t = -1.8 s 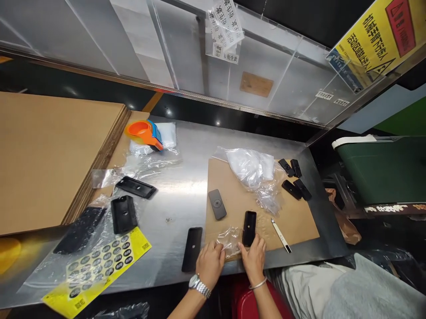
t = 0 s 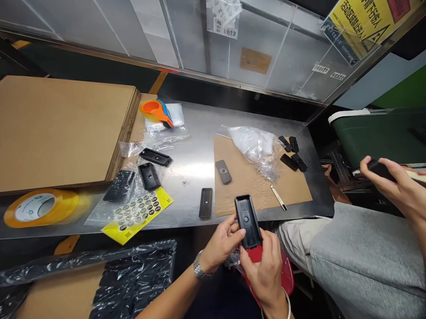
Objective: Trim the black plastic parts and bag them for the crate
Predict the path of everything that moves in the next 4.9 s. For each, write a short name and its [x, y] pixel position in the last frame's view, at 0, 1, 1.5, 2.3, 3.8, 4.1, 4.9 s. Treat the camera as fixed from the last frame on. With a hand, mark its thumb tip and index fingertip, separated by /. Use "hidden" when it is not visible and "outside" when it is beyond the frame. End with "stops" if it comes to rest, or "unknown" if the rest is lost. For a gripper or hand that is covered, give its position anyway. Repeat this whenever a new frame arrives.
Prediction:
black plastic housing: [247, 221] [246, 229] [250, 234] [250, 248] [242, 251] [241, 247] [239, 238]
small clear plastic bag: [234, 259] [237, 266] [244, 271] hidden hidden hidden hidden
left hand: [247, 230]/[250, 216] [243, 237]/[250, 220] [247, 246]/[247, 216] [244, 253]/[245, 222] [237, 255]/[242, 225] [235, 250]/[241, 222] [234, 243]/[236, 218]
right hand: [246, 246]/[256, 230] [250, 251]/[252, 233] [259, 228]/[257, 214] [250, 222]/[251, 203] [262, 211]/[251, 209] [260, 214]/[250, 212] [258, 219]/[253, 209]

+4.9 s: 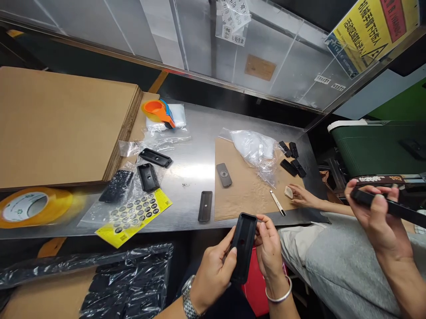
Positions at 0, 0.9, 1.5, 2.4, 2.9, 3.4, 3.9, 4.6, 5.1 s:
black plastic housing: [243, 246] [242, 234] [261, 223] [250, 213] [248, 231] [237, 227] [240, 218] [269, 290] outside
small clear plastic bag: hidden [228, 261] [237, 199] [236, 202] [228, 204] [229, 201] [236, 214] [270, 289] outside
left hand: [237, 250]/[238, 225] [236, 226]/[244, 227] [233, 198]/[234, 186] [238, 211]/[243, 210] [236, 209]/[237, 214] [235, 210]/[236, 211] [241, 226]/[245, 226] [272, 278]/[276, 281] unknown
right hand: [261, 227]/[256, 216] [235, 250]/[258, 219] [269, 226]/[258, 226] [253, 215]/[248, 215] [256, 232]/[247, 235] [242, 228]/[237, 232] [249, 218]/[241, 224] [273, 280]/[267, 287] unknown

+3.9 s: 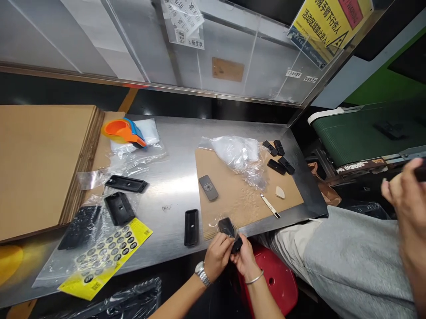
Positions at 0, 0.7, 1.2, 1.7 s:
black plastic housing: [230, 234] [267, 314] outside outside
small clear plastic bag: [225, 230] [268, 312] outside outside
left hand: [230, 243]/[235, 242] [269, 301]/[273, 302] unknown
right hand: [240, 231]/[233, 239] [271, 299]/[266, 309] unknown

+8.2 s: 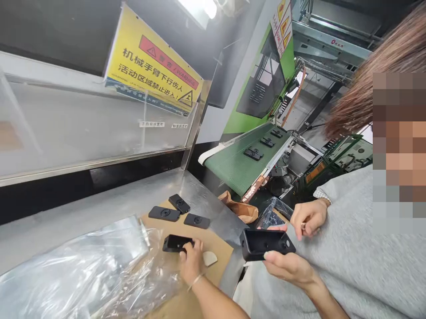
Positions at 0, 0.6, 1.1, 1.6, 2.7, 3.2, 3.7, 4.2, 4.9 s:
black plastic housing: [178, 244] outside outside hidden hidden hidden hidden hidden hidden
small beige sponge: [210, 258] [210, 258] [210, 258] [210, 258] [210, 258] [210, 258] [210, 258] [191, 304] outside
right hand: [267, 245]/[260, 278] [284, 231]/[265, 237] [307, 237]/[290, 238] [321, 246]/[293, 234] unknown

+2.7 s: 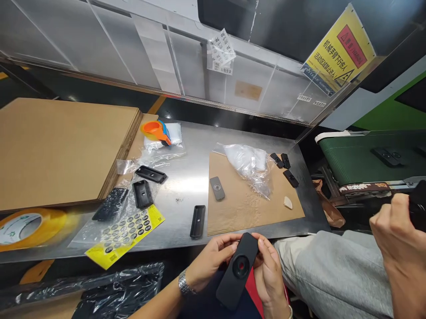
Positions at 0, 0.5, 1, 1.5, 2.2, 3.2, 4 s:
black plastic housing: [238, 270] [233, 243] [231, 214] [228, 209] [231, 223] [221, 232] [216, 221]
small beige sponge: [288, 203] [288, 203] [288, 202] [276, 204] [244, 212] [253, 208] [248, 205]
left hand: [240, 244]/[246, 238] [235, 226]/[241, 223] [230, 218]/[233, 204] [230, 217]/[232, 199] [233, 234]/[239, 210] [221, 223]/[218, 208] [213, 214]/[205, 201]
right hand: [260, 239]/[254, 237] [252, 220]/[245, 219] [277, 196]/[279, 195] unknown

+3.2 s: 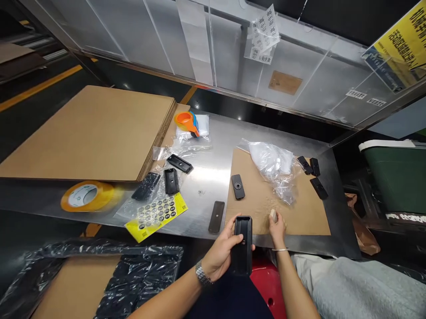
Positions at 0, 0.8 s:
black plastic housing: [242, 245] [238, 230]
left hand: [245, 235]/[240, 214] [236, 222]/[228, 204]
right hand: [272, 215]/[275, 211] [259, 237]/[253, 231]

